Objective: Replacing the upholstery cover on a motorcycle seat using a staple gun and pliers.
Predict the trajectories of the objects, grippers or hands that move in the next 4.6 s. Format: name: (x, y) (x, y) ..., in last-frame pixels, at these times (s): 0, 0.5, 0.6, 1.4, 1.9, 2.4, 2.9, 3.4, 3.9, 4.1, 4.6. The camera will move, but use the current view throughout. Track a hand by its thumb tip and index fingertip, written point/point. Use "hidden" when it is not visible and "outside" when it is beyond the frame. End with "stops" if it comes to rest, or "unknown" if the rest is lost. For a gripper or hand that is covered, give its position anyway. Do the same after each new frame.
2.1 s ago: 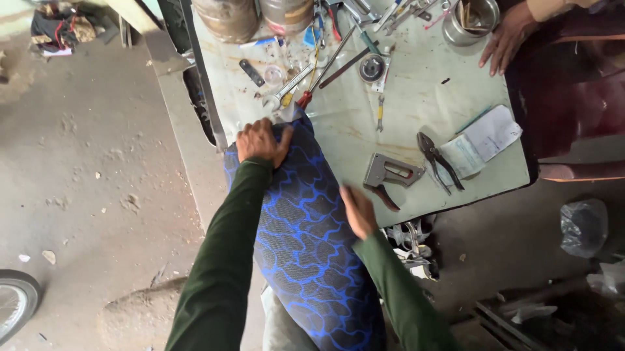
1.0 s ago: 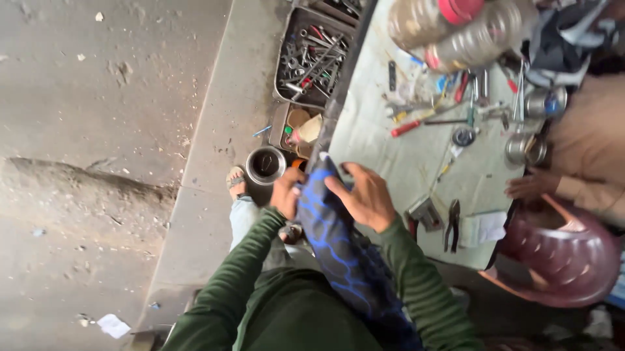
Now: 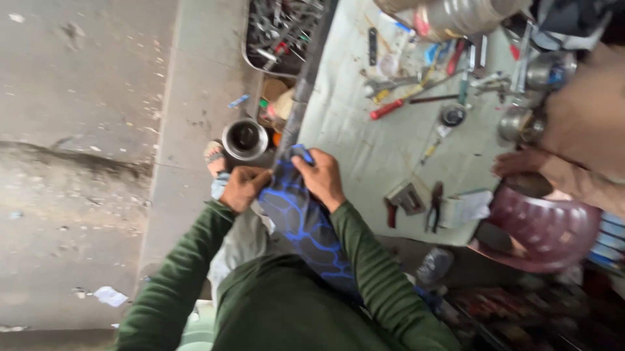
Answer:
motorcycle seat with blue-patterned black cover: (308, 226) (299, 234) (299, 239) (304, 235) (339, 252) (364, 255) (397, 151) (390, 179) (380, 189) (385, 198) (392, 196)
metal staple gun: (403, 201) (403, 201) (403, 201) (403, 201) (403, 201) (403, 201) (403, 201) (413, 207) (342, 273) (337, 269) (337, 270)
left hand: (269, 172)/(271, 186) (267, 184)/(260, 191) (266, 187)/(260, 195) (272, 190)/(257, 182) (268, 201)/(273, 202) (258, 226)/(263, 226) (315, 249)/(316, 246) (323, 247)/(330, 235) (334, 245)/(351, 223) stops
right hand: (294, 158)/(301, 159) (281, 163)/(292, 168) (276, 171)/(286, 176) (284, 184)/(289, 179) (285, 184)/(294, 176) (412, 309)/(422, 289) (466, 189)/(474, 181) (403, 221)/(422, 208) (344, 289)/(352, 271) (334, 278)/(343, 266) (332, 278)/(337, 270)

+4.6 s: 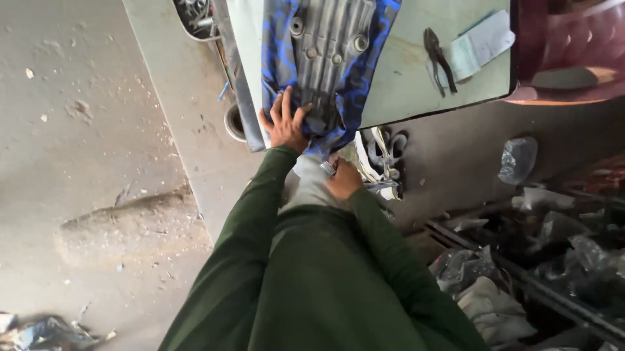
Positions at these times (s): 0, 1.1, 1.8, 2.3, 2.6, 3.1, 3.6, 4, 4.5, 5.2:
motorcycle seat with blue-patterned black cover: (324, 57) (363, 10) outside outside outside outside outside outside (325, 41) (264, 90)
metal staple gun: (330, 168) (442, 67) stops
left hand: (309, 138)/(309, 111) (303, 100)/(276, 85) outside (605, 44)/outside (581, 105)/outside (536, 118)/(560, 43) (519, 116)/outside (486, 36)/outside (513, 138)/(537, 86) (353, 86)/(350, 75)
right hand: (332, 180)/(336, 172) (387, 100)/(389, 75) (573, 3)/outside (608, 39)/outside (565, 100)/(624, 34) (552, 116)/(568, 35) (536, 80)/outside (488, 57)/outside (378, 27)/(350, 21) (391, 55)/(369, 59)

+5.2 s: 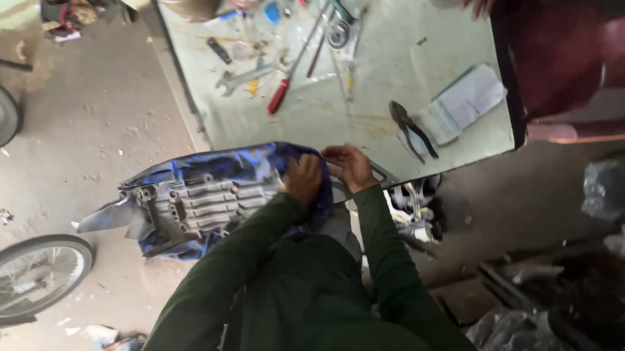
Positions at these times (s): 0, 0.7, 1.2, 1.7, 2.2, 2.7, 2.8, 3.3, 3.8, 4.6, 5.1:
motorcycle seat with blue-patterned black cover: (225, 200) (219, 204) (215, 210) (219, 210) (218, 219) (211, 214) (214, 218) (213, 213) (216, 212) (221, 215) (211, 217)
metal staple gun: (376, 175) (377, 178) (339, 183) (361, 184) (354, 183) (354, 183) (354, 183) (354, 183) (354, 183) (346, 182) (329, 164)
left hand: (316, 178)/(314, 168) (322, 193)/(321, 175) (324, 196)/(319, 180) (318, 203)/(325, 188) (263, 189)/(232, 165) (294, 197)/(295, 184) (294, 193)/(294, 181) (294, 166)/(297, 159) (298, 201)/(310, 185) (309, 206)/(311, 185) (308, 198)/(307, 188)
right hand: (350, 147)/(332, 150) (374, 201)/(387, 183) (351, 192)/(349, 184) (363, 204)/(363, 187) (321, 178)/(327, 150) (311, 191)/(299, 181) (318, 200)/(304, 186) (313, 161)/(315, 161) (312, 204)/(314, 193) (362, 191)/(355, 175) (341, 173)/(328, 168)

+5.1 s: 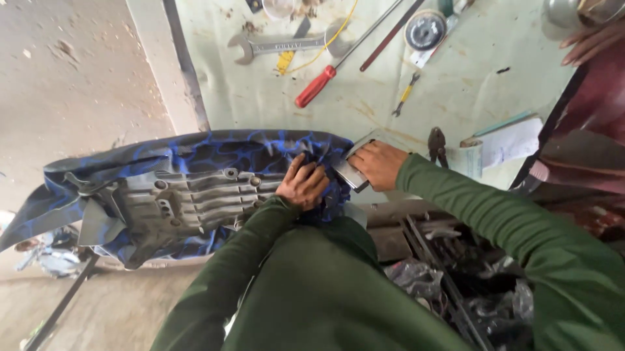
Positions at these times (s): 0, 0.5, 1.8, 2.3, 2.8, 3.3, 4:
motorcycle seat with blue-patterned black cover: (195, 195) (198, 193) (199, 194) (198, 191) (207, 192) (216, 199) (223, 203)
metal staple gun: (359, 163) (365, 170) (346, 148) (349, 140) (366, 179) (355, 175) (407, 192)
left hand: (321, 191)/(323, 180) (320, 191)/(326, 176) (330, 196)/(327, 175) (333, 200)/(329, 187) (328, 202)/(329, 186) (328, 209)/(332, 193) (333, 221)/(326, 202)
right hand: (368, 175)/(352, 160) (381, 188)/(367, 168) (351, 167)/(345, 149) (347, 157)/(348, 148) (379, 194)/(378, 185) (371, 189)/(368, 178) (367, 206)/(376, 193)

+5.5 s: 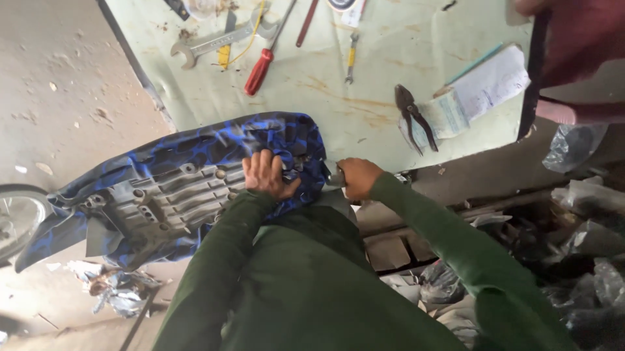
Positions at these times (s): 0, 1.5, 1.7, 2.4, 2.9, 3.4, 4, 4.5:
motorcycle seat with blue-patterned black cover: (190, 190) (237, 141) (221, 169) (203, 182) (215, 202) (199, 170) (224, 166) (189, 202)
left hand: (298, 178)/(279, 165) (173, 259)/(186, 247) (117, 255)/(138, 226) (107, 239)/(116, 226) (80, 234)/(76, 250) (88, 179)/(87, 193) (83, 180)/(97, 194) (79, 246)/(99, 255)
right hand: (349, 188)/(343, 171) (364, 144)/(359, 122) (351, 149)/(354, 125) (352, 157)/(349, 140) (392, 122)/(405, 149) (220, 168)/(222, 130) (189, 120)/(210, 114) (232, 202)/(218, 135)

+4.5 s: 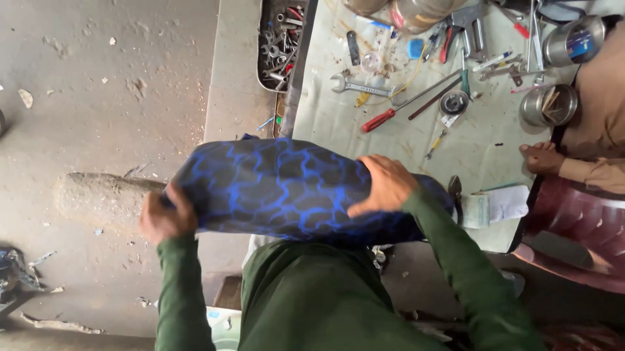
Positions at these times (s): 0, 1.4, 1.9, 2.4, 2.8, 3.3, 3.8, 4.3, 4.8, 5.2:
motorcycle seat with blue-patterned black cover: (303, 193) (330, 191) (339, 190) (337, 191) (330, 190) (327, 193) (340, 189) (366, 212) (330, 262) outside
metal staple gun: (415, 220) (415, 220) (415, 220) (403, 252) (344, 244) (346, 245) (398, 239) (447, 232) hidden hidden
left hand: (171, 181)/(170, 199) (257, 196)/(236, 168) (336, 242)/(305, 187) (335, 237)/(310, 186) (326, 240)/(306, 188) (325, 243)/(307, 188) (195, 173)/(203, 168) (249, 217)/(265, 207) outside/(342, 334) outside
right hand: (350, 210)/(360, 156) (329, 258)/(328, 232) (396, 235)/(405, 228) (403, 264)/(402, 256) (347, 260)/(350, 255) (348, 267)/(349, 259) (410, 227)/(424, 217) (417, 232)/(411, 231) (439, 230)/(436, 220) outside

